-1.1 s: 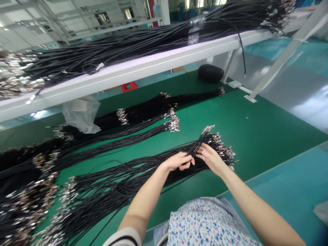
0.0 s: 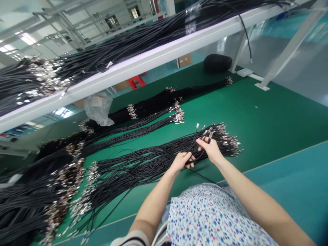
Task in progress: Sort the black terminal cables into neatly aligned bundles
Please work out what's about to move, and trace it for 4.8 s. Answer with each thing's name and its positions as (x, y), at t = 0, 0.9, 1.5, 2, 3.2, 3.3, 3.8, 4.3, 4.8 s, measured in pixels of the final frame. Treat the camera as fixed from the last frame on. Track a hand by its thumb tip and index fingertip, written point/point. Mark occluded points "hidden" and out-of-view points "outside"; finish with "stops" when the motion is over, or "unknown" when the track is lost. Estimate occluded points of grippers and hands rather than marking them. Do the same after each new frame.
bunch of black cables with metal terminals: (187, 158) (191, 158) (193, 160) (192, 160) (193, 156) (193, 155) (164, 144) (198, 170) (202, 177)
left hand: (192, 152)/(194, 160) (200, 160)/(202, 160) (202, 160)/(204, 157) (201, 155)/(204, 162) (201, 151)/(203, 155) (201, 150)/(202, 153) (172, 131)/(173, 135) (213, 170)/(210, 173) (212, 181)/(210, 184)
right hand: (197, 140)/(198, 142) (198, 145)/(195, 145) (203, 151)/(202, 149) (202, 152)/(202, 149) (205, 145)/(204, 142) (204, 145)/(204, 141) (218, 148)/(218, 150) (215, 184)/(212, 183) (222, 192)/(213, 184)

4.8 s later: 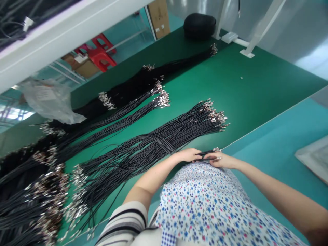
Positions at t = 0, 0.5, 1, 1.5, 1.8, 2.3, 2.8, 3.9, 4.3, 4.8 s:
bunch of black cables with metal terminals: (194, 156) (191, 135) (167, 120) (170, 124) (174, 125) (172, 127) (175, 109) (174, 108) (178, 105) (174, 107)
left hand: (204, 158)/(202, 161) (202, 131)/(199, 137) (173, 108)/(173, 116) (174, 114)/(174, 121) (180, 119)/(181, 125) (177, 119)/(174, 126) (183, 102)/(180, 105) (183, 105)/(181, 107) (187, 102)/(187, 102) (182, 99)/(182, 105)
right hand: (213, 165)/(204, 160) (212, 129)/(213, 125) (185, 116)/(188, 119) (183, 130)/(186, 133) (182, 118)/(184, 124) (191, 120)/(193, 122) (200, 105)/(198, 106) (191, 92)/(189, 95) (186, 95)/(188, 101) (194, 122)/(195, 126)

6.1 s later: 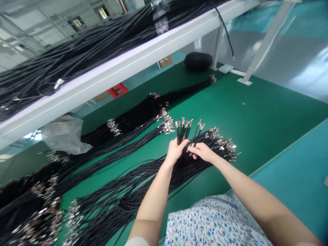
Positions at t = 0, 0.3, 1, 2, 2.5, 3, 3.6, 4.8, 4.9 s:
bunch of black cables with metal terminals: (179, 147) (180, 150) (171, 144) (178, 135) (182, 135) (179, 134) (181, 135) (171, 138) (173, 137)
left hand: (188, 140)/(188, 142) (188, 142)/(189, 142) (175, 137)/(175, 142) (185, 127)/(183, 132) (189, 132)/(188, 132) (186, 129)/(183, 131) (188, 131)/(187, 131) (178, 130)/(178, 134) (180, 128)/(179, 133)
right hand: (188, 148)/(189, 153) (184, 151)/(185, 156) (206, 137)/(202, 136) (196, 131)/(193, 134) (192, 127)/(190, 125) (188, 127)/(188, 130) (189, 121)/(188, 121) (208, 131)/(206, 132) (207, 131)/(205, 132)

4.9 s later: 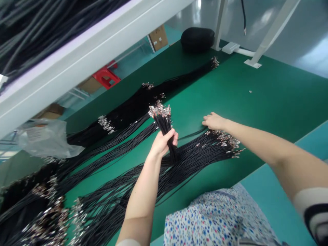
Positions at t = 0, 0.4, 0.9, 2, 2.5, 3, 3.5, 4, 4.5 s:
bunch of black cables with metal terminals: (169, 139) (177, 148) (175, 141) (150, 139) (150, 144) (156, 145) (153, 153) (167, 155) (131, 147)
left hand: (176, 129)/(176, 134) (187, 144)/(187, 141) (183, 132)/(182, 135) (158, 130)/(156, 133) (155, 134)/(155, 137) (162, 135)/(161, 138) (164, 143)/(162, 145) (180, 152)/(177, 152) (138, 131)/(133, 140)
right hand: (208, 126)/(206, 127) (188, 130)/(186, 129) (203, 135)/(204, 136) (193, 150)/(193, 151) (192, 148)/(191, 147) (200, 148)/(200, 149) (197, 140)/(198, 141) (184, 131)/(182, 129) (204, 153)/(208, 154)

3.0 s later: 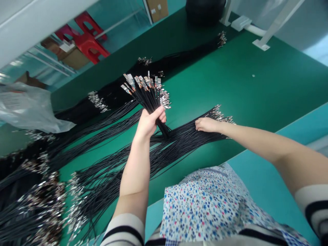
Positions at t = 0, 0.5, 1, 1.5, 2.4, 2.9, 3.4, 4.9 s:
bunch of black cables with metal terminals: (157, 118) (154, 124) (168, 127) (131, 117) (144, 124) (137, 128) (140, 129) (170, 129)
left hand: (164, 107)/(162, 111) (167, 114)/(164, 117) (183, 124)/(179, 125) (138, 99)/(133, 110) (153, 113)/(148, 118) (144, 115)/(142, 122) (149, 117)/(145, 122) (183, 121)/(178, 123)
right hand: (198, 128)/(198, 130) (198, 119)/(198, 120) (189, 101)/(185, 102) (202, 133)/(205, 134) (192, 134)/(192, 135) (190, 135)/(192, 136) (189, 135)/(190, 136) (197, 121)/(200, 126)

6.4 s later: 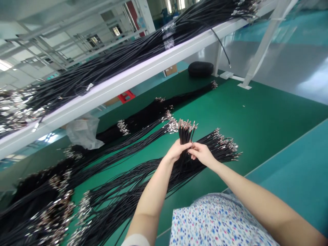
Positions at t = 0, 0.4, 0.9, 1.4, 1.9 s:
left hand: (193, 144)/(193, 143) (192, 143)/(191, 146) (196, 143)/(190, 144) (194, 144)/(189, 147) (196, 162)/(196, 158)
right hand: (188, 150)/(190, 152) (195, 124)/(193, 121) (172, 122)/(172, 122) (186, 128)/(189, 113) (183, 150)/(177, 144)

